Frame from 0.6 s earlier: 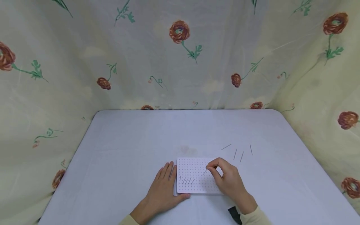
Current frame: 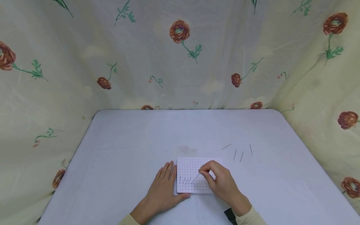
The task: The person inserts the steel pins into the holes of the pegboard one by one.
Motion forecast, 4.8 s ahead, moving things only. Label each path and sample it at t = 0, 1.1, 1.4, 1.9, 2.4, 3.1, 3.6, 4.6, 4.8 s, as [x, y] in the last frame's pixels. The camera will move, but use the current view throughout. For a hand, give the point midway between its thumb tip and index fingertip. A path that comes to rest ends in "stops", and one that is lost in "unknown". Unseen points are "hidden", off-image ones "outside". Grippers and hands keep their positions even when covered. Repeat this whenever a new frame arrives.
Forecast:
right hand: [203, 168] [199, 173] [199, 174] [199, 175] [198, 176] [199, 176] [207, 166] [254, 143] [255, 143]

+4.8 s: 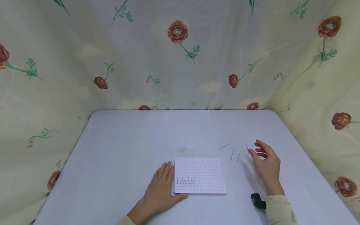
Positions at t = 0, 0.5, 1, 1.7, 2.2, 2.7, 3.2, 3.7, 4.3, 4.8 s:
right hand: [252, 143] [252, 145] [250, 148] [248, 150] [248, 151] [249, 152] [249, 151] [251, 151] [252, 148] [250, 144]

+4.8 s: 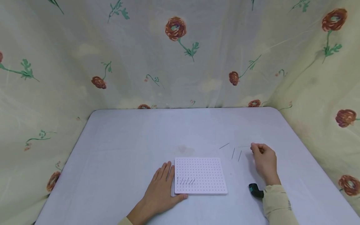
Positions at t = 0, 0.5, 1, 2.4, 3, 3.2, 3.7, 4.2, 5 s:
thin steel pin: [245, 146] [243, 147] [232, 150] [207, 166] [198, 175] [198, 176] [196, 178] stops
right hand: [252, 143] [250, 141] [239, 142] [212, 159] [204, 167] [203, 168] [201, 170] [200, 172] [199, 174]

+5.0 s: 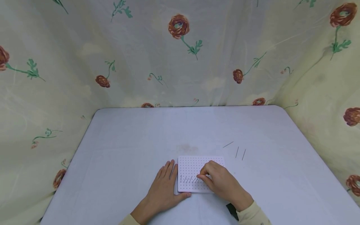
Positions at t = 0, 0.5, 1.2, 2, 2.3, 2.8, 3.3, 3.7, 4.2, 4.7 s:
right hand: [202, 173] [202, 174] [202, 174] [213, 163] [231, 154] [247, 149] [246, 148] [245, 149] stops

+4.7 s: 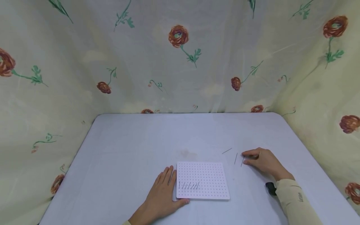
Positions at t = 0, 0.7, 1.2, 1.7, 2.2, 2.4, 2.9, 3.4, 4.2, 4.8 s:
thin steel pin: [242, 161] [242, 163] [240, 162] [239, 161] [239, 161] [241, 161] [242, 161] [241, 161] [243, 154] [239, 150]

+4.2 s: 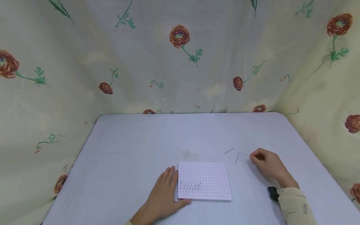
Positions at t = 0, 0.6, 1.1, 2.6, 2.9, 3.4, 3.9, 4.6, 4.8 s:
thin steel pin: [245, 154] [241, 151] [238, 154] [221, 169] [213, 175] [204, 182] [202, 185] stops
right hand: [250, 154] [247, 149] [245, 151] [227, 159] [218, 165] [209, 173] [205, 178] [204, 180] [204, 181]

